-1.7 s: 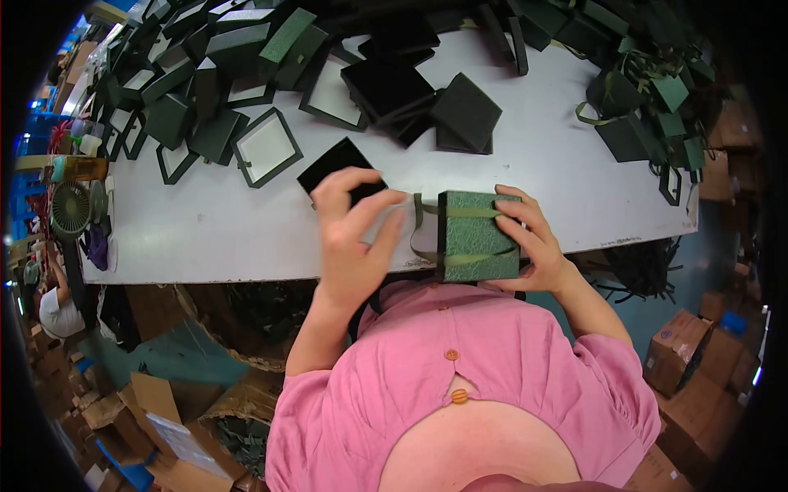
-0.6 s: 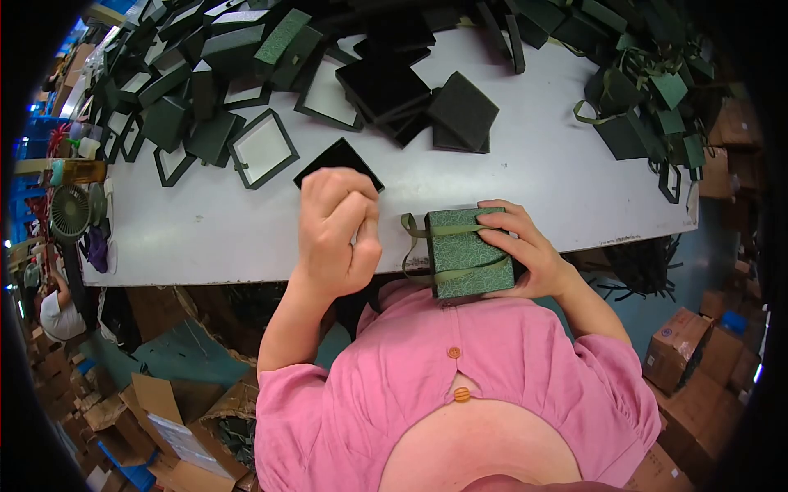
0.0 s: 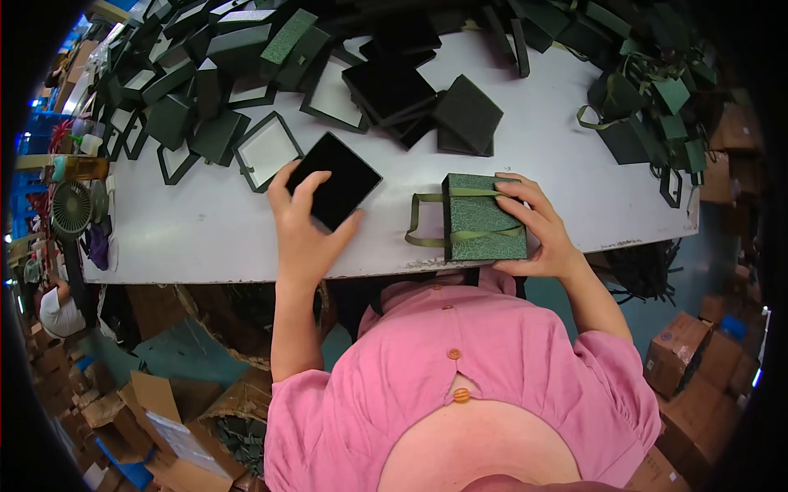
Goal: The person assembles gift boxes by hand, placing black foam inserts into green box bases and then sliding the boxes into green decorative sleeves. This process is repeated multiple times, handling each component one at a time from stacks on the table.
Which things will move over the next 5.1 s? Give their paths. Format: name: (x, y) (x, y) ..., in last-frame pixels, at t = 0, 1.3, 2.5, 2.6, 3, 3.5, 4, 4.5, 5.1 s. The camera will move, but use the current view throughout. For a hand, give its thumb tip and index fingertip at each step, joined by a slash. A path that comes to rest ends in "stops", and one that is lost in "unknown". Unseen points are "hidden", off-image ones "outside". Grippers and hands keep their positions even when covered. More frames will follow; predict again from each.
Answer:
green sleeve with ribbon handles: (484, 218) (180, 284) stops
green box base: (268, 151) (268, 151) (402, 215) (384, 219) (337, 227) (343, 218) (397, 214) hidden hidden
black foam insert: (468, 113) (468, 99) (401, 214) (384, 217) (337, 224) (343, 216) (397, 211) hidden hidden
green sleeve with ribbon handles: (629, 139) (629, 139) (496, 223) (486, 223) (476, 222) (476, 216) (480, 229) (427, 246) (216, 246)
black foam insert: (464, 143) (464, 143) (464, 143) (464, 143) (464, 143) (464, 143) (464, 143) (464, 143) (504, 142)
left hand: (355, 218)/(326, 171) (271, 188)/(258, 165) (394, 257)/(419, 221) (379, 261)/(403, 227) (350, 266)/(356, 228) (357, 251)/(349, 208) (410, 248)/(391, 193) (442, 290)/(430, 210) (250, 170)/(208, 144)
right hand: (495, 263)/(496, 201) (491, 124)/(490, 104) (506, 256)/(495, 232) (493, 265)/(483, 232) (437, 207)/(425, 189) (481, 223)/(471, 199) (473, 272)/(469, 237) (433, 289)/(417, 243) (536, 141)/(538, 120)

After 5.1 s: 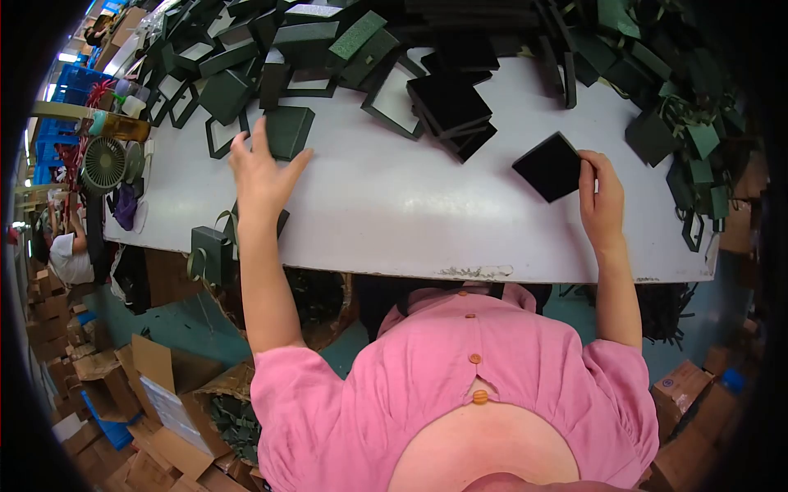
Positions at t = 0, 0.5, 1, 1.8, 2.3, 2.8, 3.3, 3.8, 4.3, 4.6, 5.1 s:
green box base: (286, 132) (398, 196) (476, 230) (436, 221) (404, 216) (475, 212) (453, 234) hidden hidden hidden hidden
black foam insert: (549, 167) (509, 195) (463, 227) (424, 221) (395, 216) (467, 211) (443, 231) hidden hidden hidden hidden
green sleeve with ribbon handles: (650, 138) (650, 138) (650, 138) (556, 223) (536, 230) (536, 238) (500, 239) (308, 208) (280, 199) stops
green box base: (395, 98) (395, 98) (395, 98) (395, 98) (395, 98) (395, 98) (395, 98) (395, 98) (455, 99) (414, 128) (417, 204)
black foam insert: (448, 102) (448, 102) (448, 102) (448, 102) (448, 102) (448, 102) (448, 102) (448, 102) (486, 104) (495, 101) (464, 187)
left hand: (302, 157)/(263, 124) (370, 195)/(361, 161) (453, 264)/(460, 198) (417, 261)/(435, 224) (391, 256)/(388, 201) (459, 250)/(459, 186) (453, 294)/(422, 180) (321, 239)/(307, 196) (465, 129)/(449, 65) (398, 132)/(392, 97) (428, 245)/(399, 166)
right hand: (575, 170)/(579, 151) (512, 240)/(508, 197) (464, 268)/(447, 239) (551, 261)/(554, 182) (522, 200)/(520, 188) (520, 278)/(532, 244) (488, 287)/(502, 237) (440, 132)/(456, 91) (470, 132)/(483, 105) (490, 131)/(500, 106) (481, 226)/(458, 202)

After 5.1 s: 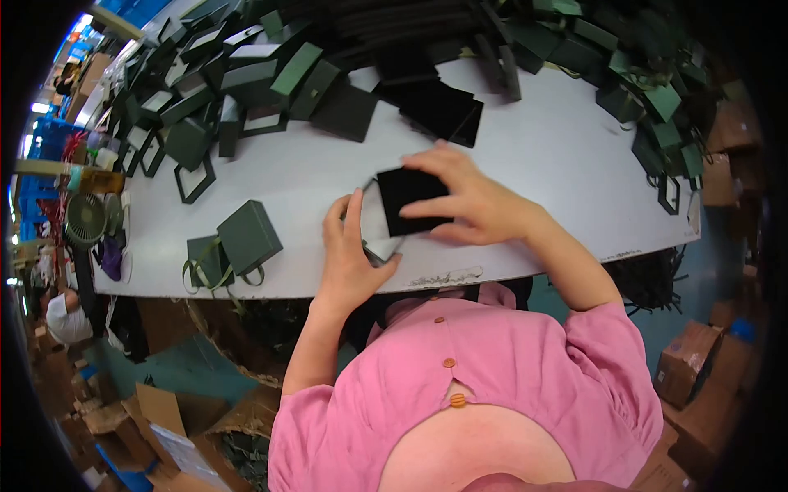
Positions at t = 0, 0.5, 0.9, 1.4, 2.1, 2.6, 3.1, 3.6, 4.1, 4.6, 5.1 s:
green sleeve with ribbon handles: (208, 262) (208, 262) (208, 262) (208, 262) (208, 262) (208, 262) (208, 262) (187, 276) hidden hidden hidden
green box base: (379, 221) (425, 231) (415, 227) (345, 212) (343, 212) (400, 208) hidden hidden hidden hidden hidden
black foam insert: (415, 199) (430, 228) (420, 224) (346, 210) (342, 211) (399, 206) hidden hidden hidden hidden hidden
green sleeve with ribbon handles: (619, 103) (619, 103) (607, 96) (471, 207) (459, 211) (476, 232) (428, 246) (258, 210) hidden hidden hidden
green box base: (195, 178) (195, 178) (195, 178) (195, 178) (195, 178) (195, 178) (195, 178) (195, 178) (195, 178) (312, 238) (412, 232)
black foam insert: (443, 113) (443, 113) (443, 113) (443, 113) (394, 140) (361, 132) (361, 132) (353, 134) (380, 174) (400, 212) (410, 230)
left hand: (393, 260)/(351, 190) (422, 266)/(424, 209) (418, 262)/(413, 208) (360, 244)/(328, 202) (362, 245)/(326, 207) (404, 246)/(378, 194) (428, 310)/(388, 200) (277, 240)/(234, 196) (210, 229)/(186, 213) (339, 262)/(307, 207) (412, 263)/(410, 212)
right hand: (438, 234)/(409, 215) (599, 98)/(632, 89) (587, 90)/(634, 90) (466, 246)/(469, 177) (443, 199)/(428, 174) (482, 272)/(473, 246) (441, 295)/(429, 237) (367, 164)/(344, 131) (406, 208)/(378, 167) (434, 241)/(402, 209) (442, 257)/(422, 225)

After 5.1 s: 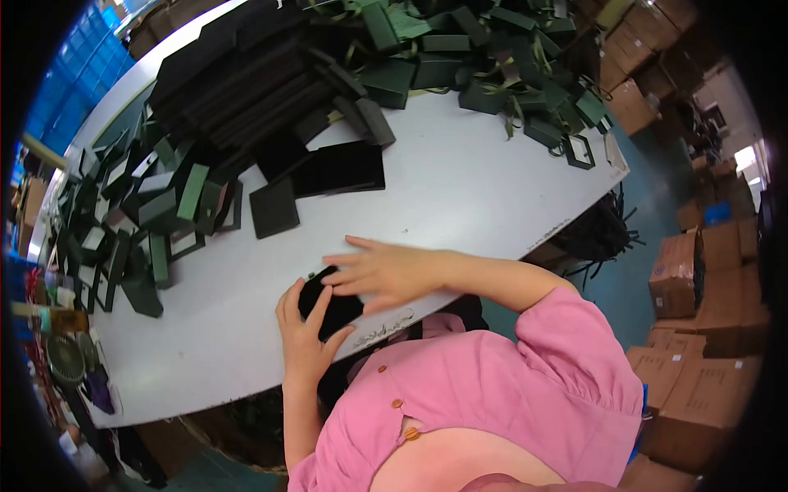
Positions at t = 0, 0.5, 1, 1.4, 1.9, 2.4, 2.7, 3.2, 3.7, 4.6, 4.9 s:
green box base: (330, 305) (316, 307) (303, 309) (281, 323) (279, 331) (252, 339) (244, 343) (285, 320) (293, 342) hidden hidden
black foam insert: (330, 303) (313, 306) (301, 308) (282, 322) (280, 329) (253, 335) (245, 339) (287, 316) (298, 339) hidden hidden
green sleeve with ribbon handles: hidden hidden (384, 188) (372, 187) (373, 170) (355, 307) (364, 305) (367, 303) (363, 300) (182, 366) (182, 366)
green sleeve with ribbon handles: hidden hidden (365, 225) (331, 224) stops
green sleeve with ribbon handles: hidden hidden (453, 183) (427, 204) stops
black foam insert: (275, 208) (275, 208) (275, 208) (275, 208) (275, 208) (275, 208) (275, 208) (275, 208) (275, 208) (265, 217) (327, 249)
green box base: hidden hidden hidden (159, 261) (159, 261) (159, 261) (159, 261) (159, 261) (159, 261) (158, 260) (232, 292)
left hand: (348, 328)/(325, 287) (313, 327)/(297, 297) (303, 324)/(276, 309) (289, 336)/(276, 334) (306, 348)/(279, 338) (281, 353)/(241, 339) (272, 355)/(235, 345) (312, 340)/(264, 307) (328, 364)/(280, 321) (171, 277)/(142, 257) (258, 315)/(246, 309)
right hand: (368, 314)/(340, 293) (492, 79)/(507, 43) (411, 229)/(390, 222) (387, 306)/(370, 298) (382, 195)/(363, 136) (391, 312)/(345, 323) (329, 291)/(324, 275) (389, 335)/(366, 324) (396, 323)/(364, 326) (282, 225)/(262, 217) (331, 236)/(324, 211)

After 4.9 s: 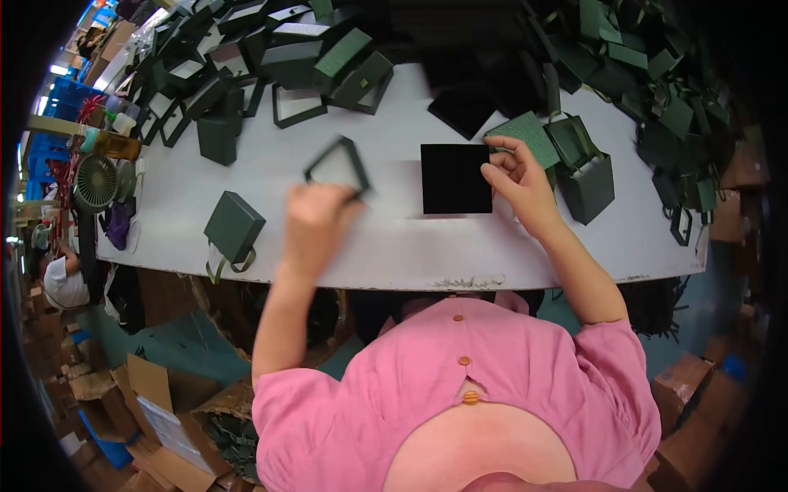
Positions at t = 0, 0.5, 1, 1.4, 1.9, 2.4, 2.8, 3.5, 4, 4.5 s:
green sleeve with ribbon handles: (527, 141) (527, 141) (508, 168) (460, 207) (464, 197) (483, 206) (462, 214) (434, 223) (281, 218) (281, 218)
black foam insert: (457, 178) (425, 221) (420, 224) (349, 223) (351, 218) (418, 211) (398, 220) hidden hidden hidden
green box base: (337, 172) (419, 235) (420, 228) (350, 226) (351, 221) (419, 214) (398, 223) hidden hidden hidden
black foam insert: (464, 108) (464, 108) (464, 108) (464, 108) (464, 108) (464, 108) (464, 108) (464, 108) (446, 132) (506, 174)
green box base: (363, 81) (363, 81) (363, 81) (363, 81) (363, 81) (363, 81) (363, 81) (363, 81) (363, 81) (434, 191)
left hand: (356, 208)/(348, 196) (424, 262)/(397, 193) (420, 259)/(415, 214) (365, 254)/(342, 217) (371, 251)/(335, 207) (429, 251)/(413, 191) (405, 258)/(390, 203) (459, 274)/(415, 188) (349, 153)/(390, 110) (427, 233)/(399, 146)
right hand: (482, 169)/(482, 141) (445, 213)/(448, 185) (491, 190)/(511, 140) (442, 196)/(429, 166) (477, 189)/(459, 163) (508, 201)/(491, 175) (495, 194)/(465, 176) (447, 236)/(426, 214) (445, 162)/(452, 139) (505, 216)/(497, 174)

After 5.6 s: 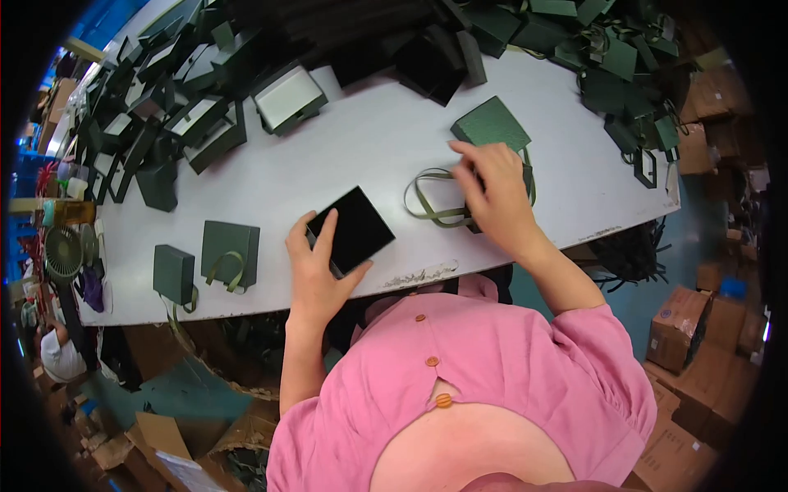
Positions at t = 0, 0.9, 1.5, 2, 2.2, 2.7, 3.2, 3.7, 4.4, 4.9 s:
green sleeve with ribbon handles: (490, 203) (455, 205) (426, 229) (276, 209) (187, 299) (193, 313) stops
green sleeve with ribbon handles: (491, 129) (491, 129) (491, 129) (491, 129) (491, 129) (491, 129) (491, 129) (485, 142) (452, 164) (446, 157)
black foam insert: (351, 229) (296, 236) (375, 257) hidden hidden hidden hidden hidden hidden hidden
green box base: (351, 231) (300, 236) (381, 257) hidden hidden hidden hidden hidden hidden hidden
green box base: (289, 100) (289, 100) (289, 100) (289, 100) (289, 100) (324, 188) (355, 226) (373, 232) (322, 236) (322, 233)
black foam insert: (430, 68) (430, 68) (430, 68) (418, 67) (418, 77) (407, 114) (382, 219) (374, 229) (321, 234) (321, 231)
left hand: (363, 263)/(332, 211) (324, 264)/(277, 221) (388, 294)/(354, 220) (302, 235)/(272, 189) (240, 246)/(205, 217) (343, 207)/(301, 187) (361, 262)/(340, 205) (385, 267)/(392, 228) (340, 264)/(302, 238) (339, 259)/(304, 234)
right hand: (462, 175)/(460, 150) (470, 225)/(446, 208) (459, 225)/(432, 213) (406, 100)/(413, 66) (415, 102)/(428, 74) (418, 160)/(405, 114) (405, 252)/(375, 229) (494, 146)/(497, 102) (418, 163)/(405, 150) (405, 147)/(395, 138)

